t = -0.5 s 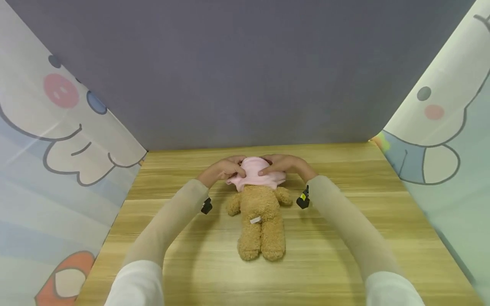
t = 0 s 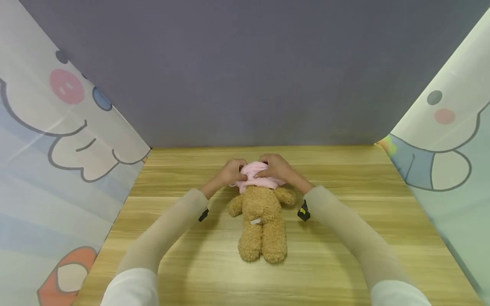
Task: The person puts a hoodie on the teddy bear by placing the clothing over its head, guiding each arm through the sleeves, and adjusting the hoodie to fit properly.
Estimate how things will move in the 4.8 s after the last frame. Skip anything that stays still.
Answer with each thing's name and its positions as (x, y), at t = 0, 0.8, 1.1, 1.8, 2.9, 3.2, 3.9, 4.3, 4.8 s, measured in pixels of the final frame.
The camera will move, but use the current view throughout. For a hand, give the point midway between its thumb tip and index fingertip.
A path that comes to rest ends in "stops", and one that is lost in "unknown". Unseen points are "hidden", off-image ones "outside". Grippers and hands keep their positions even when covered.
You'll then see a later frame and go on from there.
brown teddy bear: (260, 206) (255, 218) (245, 217) (261, 184) (257, 178) (256, 176) (254, 178) (255, 175) (254, 173)
small pink hoodie: (256, 175) (260, 184) (262, 188) (260, 157) (262, 154) (255, 155) (253, 158) stops
left hand: (246, 177) (248, 178) (250, 176) (249, 155) (256, 162) (252, 172) (248, 178) (247, 174) (248, 179)
right hand: (258, 175) (266, 187) (262, 190) (267, 157) (258, 174) (259, 172) (262, 174) (267, 174) (266, 173)

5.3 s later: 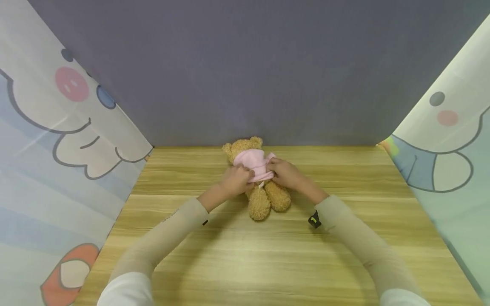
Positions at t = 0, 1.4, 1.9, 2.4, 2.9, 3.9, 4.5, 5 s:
small pink hoodie: (254, 163) (257, 153) (258, 153) (256, 156) (257, 154) (251, 157) (245, 155) (245, 157)
left hand: (250, 182) (245, 165) (248, 163) (241, 171) (242, 165) (243, 173) (242, 168) (243, 175)
right hand: (271, 177) (248, 174) (252, 170) (254, 176) (257, 170) (258, 165) (252, 166) (253, 163)

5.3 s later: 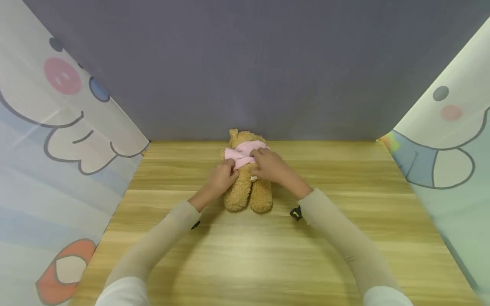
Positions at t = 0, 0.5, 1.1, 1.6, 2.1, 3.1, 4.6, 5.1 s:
brown teddy bear: (247, 171) (247, 173) (248, 169) (242, 167) (240, 167) (234, 166) (250, 168) (249, 170)
small pink hoodie: (244, 153) (247, 161) (247, 152) (241, 148) (238, 158) (239, 141) (243, 156) (245, 158)
left hand: (233, 172) (232, 186) (243, 167) (252, 164) (242, 180) (231, 146) (255, 184) (240, 174)
right hand: (250, 164) (257, 175) (261, 165) (252, 166) (247, 171) (244, 156) (261, 161) (260, 163)

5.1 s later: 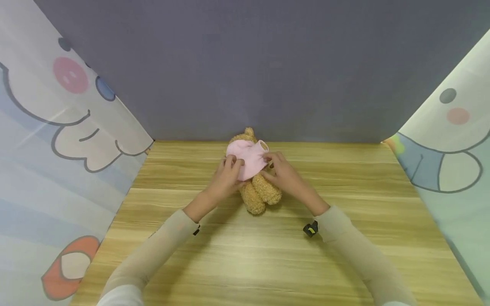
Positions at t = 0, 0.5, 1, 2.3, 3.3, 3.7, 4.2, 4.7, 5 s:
left hand: (244, 174) (243, 175) (251, 172) (244, 181) (251, 192) (230, 181) (243, 168) (250, 181) (244, 175)
right hand: (264, 164) (269, 150) (270, 159) (258, 176) (269, 179) (267, 169) (264, 163) (269, 159) (265, 157)

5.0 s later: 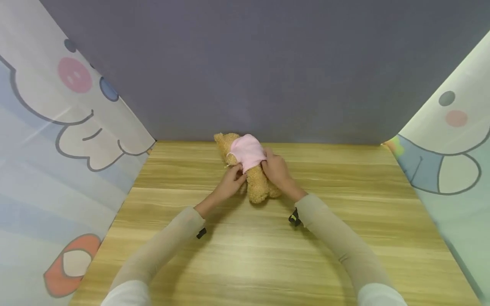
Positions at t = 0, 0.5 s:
left hand: (244, 175) (239, 164)
right hand: (265, 158) (260, 167)

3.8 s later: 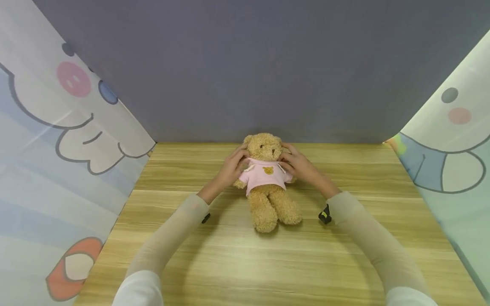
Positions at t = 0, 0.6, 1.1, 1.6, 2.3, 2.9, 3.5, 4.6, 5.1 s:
brown teddy bear: (266, 181) (261, 187) (261, 191) (261, 194) (262, 200) (265, 189) (263, 196) (252, 182) (255, 187)
small pink hoodie: (265, 175) (260, 180) (259, 183) (260, 187) (261, 191) (261, 180) (260, 186) (252, 173) (255, 180)
left hand: (248, 159) (244, 163) (245, 172) (241, 174) (246, 177) (240, 165) (256, 204) (236, 198) (238, 203)
right hand: (280, 164) (278, 172) (277, 177) (277, 175) (280, 187) (274, 172) (277, 205) (269, 187) (276, 195)

